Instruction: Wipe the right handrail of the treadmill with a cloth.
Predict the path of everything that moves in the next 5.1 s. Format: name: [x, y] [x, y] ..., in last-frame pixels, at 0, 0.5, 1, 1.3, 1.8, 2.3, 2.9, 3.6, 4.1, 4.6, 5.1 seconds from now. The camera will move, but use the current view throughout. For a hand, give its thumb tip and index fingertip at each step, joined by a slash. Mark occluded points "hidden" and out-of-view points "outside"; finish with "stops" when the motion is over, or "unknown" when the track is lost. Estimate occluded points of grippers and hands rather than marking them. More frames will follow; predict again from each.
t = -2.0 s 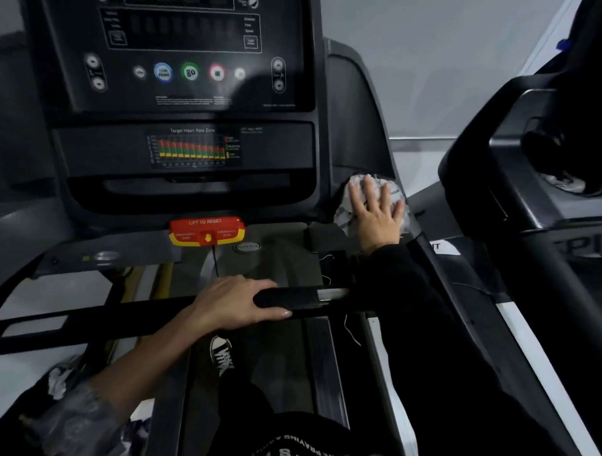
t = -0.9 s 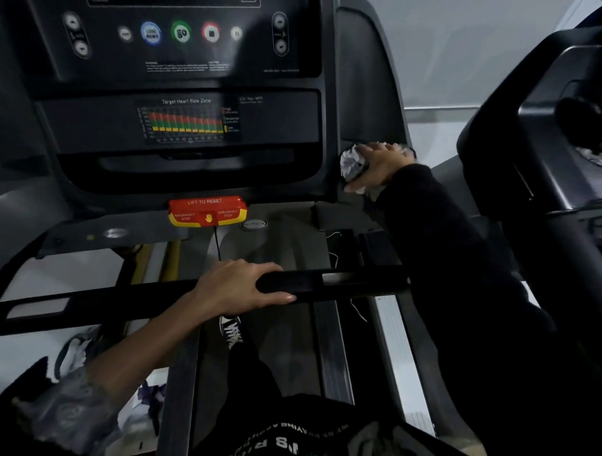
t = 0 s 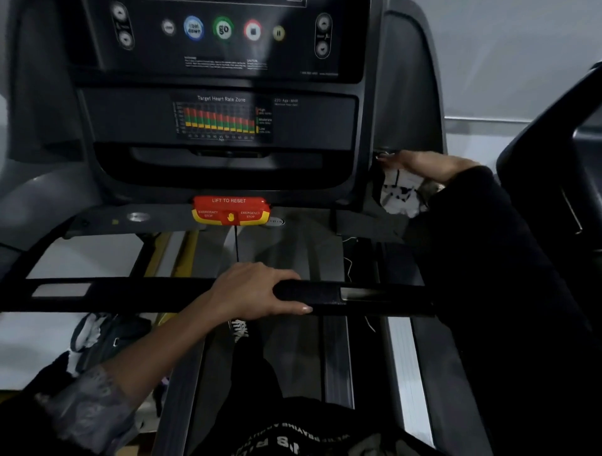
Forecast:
white patterned cloth: [402, 190] [396, 147] [424, 55] [406, 110] [415, 39] [403, 80] [405, 73] [399, 101] [392, 153] [405, 175] [423, 176]
right hand: [373, 164]/[382, 188] [403, 122]/[398, 123] [388, 97]/[389, 54] [399, 159]/[385, 124] [395, 91]/[387, 36] [388, 123]/[383, 73] [392, 119]/[385, 73] [397, 128]/[383, 107] [382, 153]/[376, 155] [388, 178]/[387, 160] [411, 183]/[426, 168]

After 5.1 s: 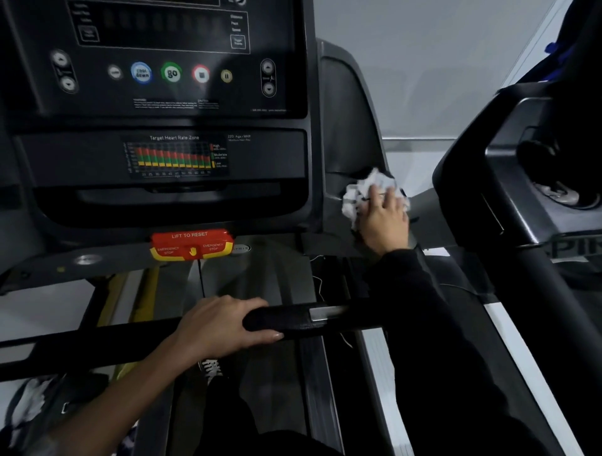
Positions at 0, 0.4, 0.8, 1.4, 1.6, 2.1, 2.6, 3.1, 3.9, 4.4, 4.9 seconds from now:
white patterned cloth: [373, 196] [364, 198] [386, 219] [399, 253] [399, 247] [408, 262] [382, 217] [411, 269] [417, 281] [411, 274] [412, 274]
left hand: [283, 337]/[276, 303] [282, 338]/[278, 305] [284, 339]/[277, 306] [358, 329]/[344, 293] [356, 327]/[344, 292] [360, 327]/[342, 295] [358, 329]/[330, 307] [358, 326]/[342, 296] stops
right hand: [362, 203]/[374, 189] [355, 212]/[362, 183] [379, 245]/[390, 223] [398, 274]/[412, 238] [398, 267]/[414, 233] [400, 293]/[421, 255] [376, 240]/[386, 215] [415, 298]/[410, 281] [418, 321]/[413, 298] [395, 316]/[418, 278] [404, 290]/[425, 264]

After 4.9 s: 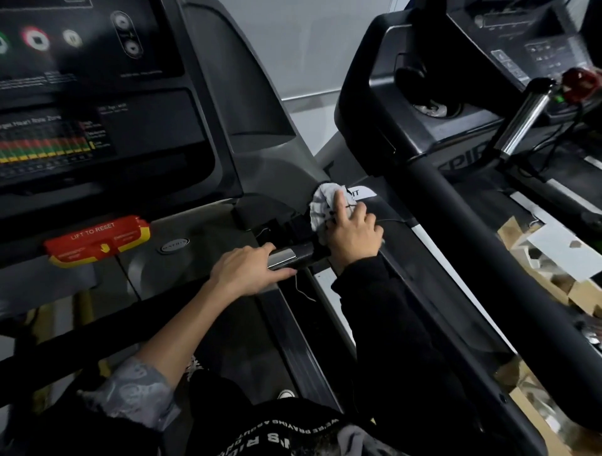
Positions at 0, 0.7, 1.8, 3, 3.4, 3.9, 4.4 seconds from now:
white patterned cloth: [332, 209] [334, 210] [351, 231] [360, 242] [382, 270] [418, 311] [424, 321]
right hand: [328, 224]/[341, 197] [329, 225]/[346, 200] [346, 247]/[362, 211] [348, 284]/[365, 246] [371, 282]/[399, 245] [404, 349]/[432, 309] [405, 353]/[440, 307]

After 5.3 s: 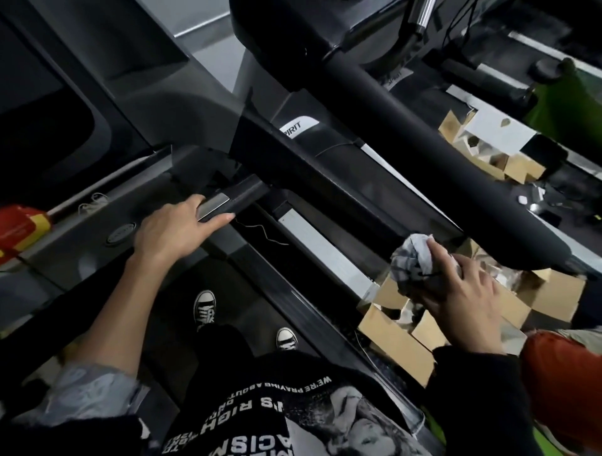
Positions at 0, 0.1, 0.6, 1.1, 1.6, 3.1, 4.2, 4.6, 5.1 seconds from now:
white patterned cloth: [418, 261] [404, 250] [388, 240] [344, 206] [420, 264] [374, 229] [376, 231] [413, 258] [333, 198]
right hand: [404, 291]/[429, 242] [393, 280]/[418, 231] [380, 267]/[406, 219] [337, 234]/[359, 185] [407, 300]/[436, 246] [368, 258]/[383, 205] [374, 264]/[391, 213] [400, 287]/[431, 242] [330, 218]/[350, 187]

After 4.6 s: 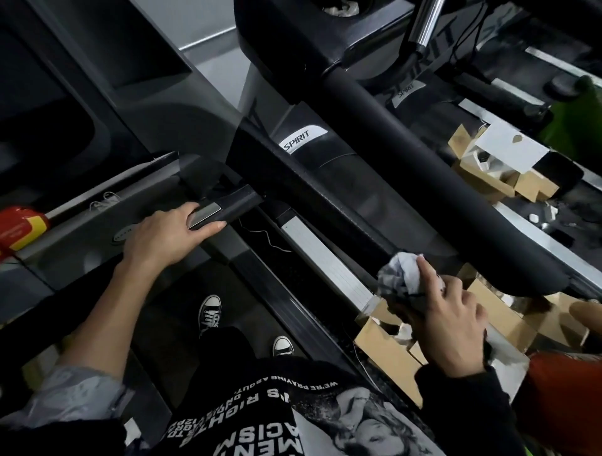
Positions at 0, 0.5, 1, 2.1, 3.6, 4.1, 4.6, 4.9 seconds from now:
white patterned cloth: [404, 276] [326, 211] [335, 221] [334, 216] [242, 137] [274, 167] [396, 270] [428, 295]
right hand: [389, 305]/[422, 261] [322, 232]/[343, 201] [336, 250]/[355, 204] [322, 237]/[353, 195] [237, 146]/[261, 116] [272, 182]/[293, 152] [391, 293]/[413, 256] [423, 320]/[442, 278]

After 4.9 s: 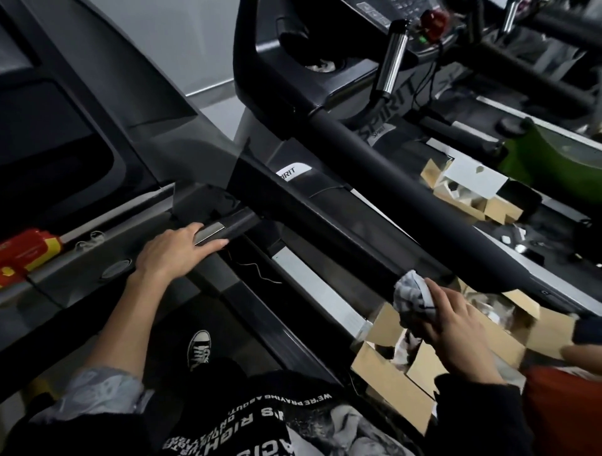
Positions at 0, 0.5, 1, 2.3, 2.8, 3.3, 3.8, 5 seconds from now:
white patterned cloth: [415, 296] [328, 231] [307, 213] [253, 171] [294, 196] [298, 210] [332, 236] [391, 285]
left hand: [226, 235]/[201, 223] [226, 234]/[201, 222] [226, 233]/[201, 218] [228, 232]/[204, 220] [228, 233]/[205, 220] [231, 232]/[209, 217] [296, 206]/[287, 168] [298, 202]/[287, 173]
right hand: [413, 320]/[425, 280] [326, 242]/[343, 215] [298, 215]/[323, 208] [242, 161]/[253, 165] [293, 180]/[300, 185] [287, 211]/[299, 205] [323, 225]/[332, 229] [385, 277]/[398, 267]

